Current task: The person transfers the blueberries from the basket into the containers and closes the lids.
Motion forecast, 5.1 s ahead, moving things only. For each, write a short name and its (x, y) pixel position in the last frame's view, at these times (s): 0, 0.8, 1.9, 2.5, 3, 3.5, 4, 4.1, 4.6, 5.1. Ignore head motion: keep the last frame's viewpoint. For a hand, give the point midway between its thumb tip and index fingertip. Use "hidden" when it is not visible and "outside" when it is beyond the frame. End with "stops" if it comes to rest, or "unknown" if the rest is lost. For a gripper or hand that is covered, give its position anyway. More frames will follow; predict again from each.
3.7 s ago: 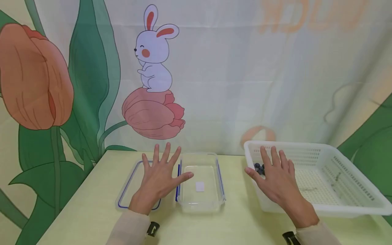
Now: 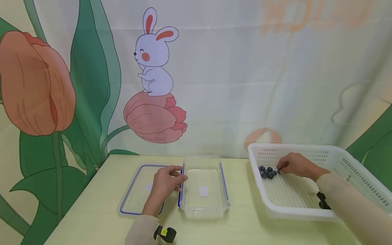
blueberry: (279, 171) (275, 144) (244, 163) (221, 179) (206, 194) (200, 201) (189, 206) stops
right hand: (272, 167) (269, 143) (242, 161) (221, 175) (205, 189) (200, 196) (204, 191) (205, 189) (220, 174) (234, 157)

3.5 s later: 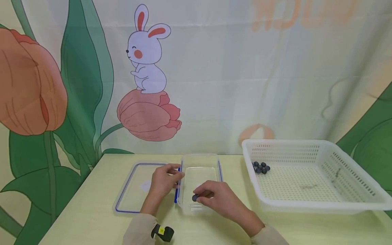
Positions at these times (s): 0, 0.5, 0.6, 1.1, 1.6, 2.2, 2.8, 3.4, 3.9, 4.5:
blueberry: (195, 197) (185, 202) stops
right hand: (196, 192) (199, 187) (200, 185) (214, 169) (227, 152) (241, 139) (250, 138) (255, 146) (257, 153) (259, 161)

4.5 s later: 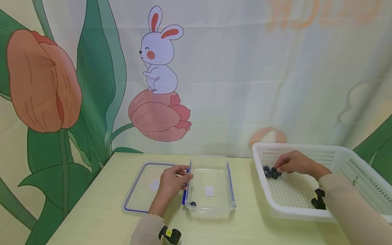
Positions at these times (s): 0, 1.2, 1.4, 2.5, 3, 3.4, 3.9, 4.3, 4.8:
blueberry: (279, 173) (274, 156) (271, 151) (246, 163) (233, 174) (222, 187) (212, 199) (211, 201) (202, 210)
right hand: (269, 165) (268, 153) (265, 148) (244, 160) (231, 170) (219, 181) (210, 192) (209, 194) (208, 195)

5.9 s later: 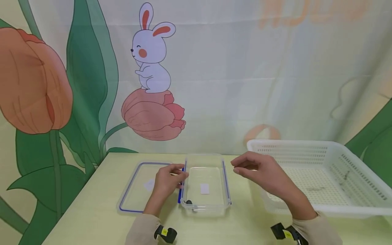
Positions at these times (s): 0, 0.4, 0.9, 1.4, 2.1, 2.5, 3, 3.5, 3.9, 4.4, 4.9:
blueberry: (269, 173) (269, 173) (269, 173) (269, 173) (269, 173) (269, 173) (270, 174) (269, 168) (268, 156) (267, 145) (255, 151)
right hand: (231, 164) (246, 150) (255, 143) (258, 147) (260, 156) (261, 162) (263, 168) (262, 163) (262, 152) (263, 142) (253, 148)

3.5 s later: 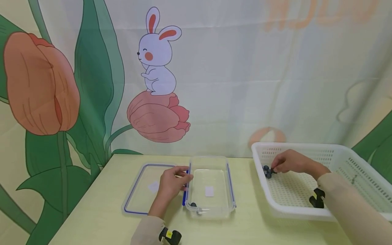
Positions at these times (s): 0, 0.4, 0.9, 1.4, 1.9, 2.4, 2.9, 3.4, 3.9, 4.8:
blueberry: (274, 171) (274, 159) (273, 147) (261, 154) (244, 168) (228, 183) (212, 202) (204, 205) stops
right hand: (267, 166) (267, 155) (268, 144) (258, 150) (243, 164) (226, 178) (209, 194) (208, 196) (210, 192) (243, 165)

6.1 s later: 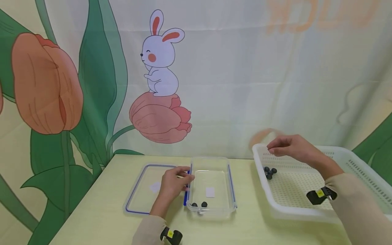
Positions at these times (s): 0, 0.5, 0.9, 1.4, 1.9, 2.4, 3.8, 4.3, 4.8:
blueberry: (274, 171) (274, 171) (274, 171) (274, 171) (277, 171) (275, 153) (256, 158) (234, 177) (217, 196)
right hand: (263, 148) (267, 157) (267, 162) (269, 168) (270, 168) (268, 151) (252, 156) (230, 174) (214, 192)

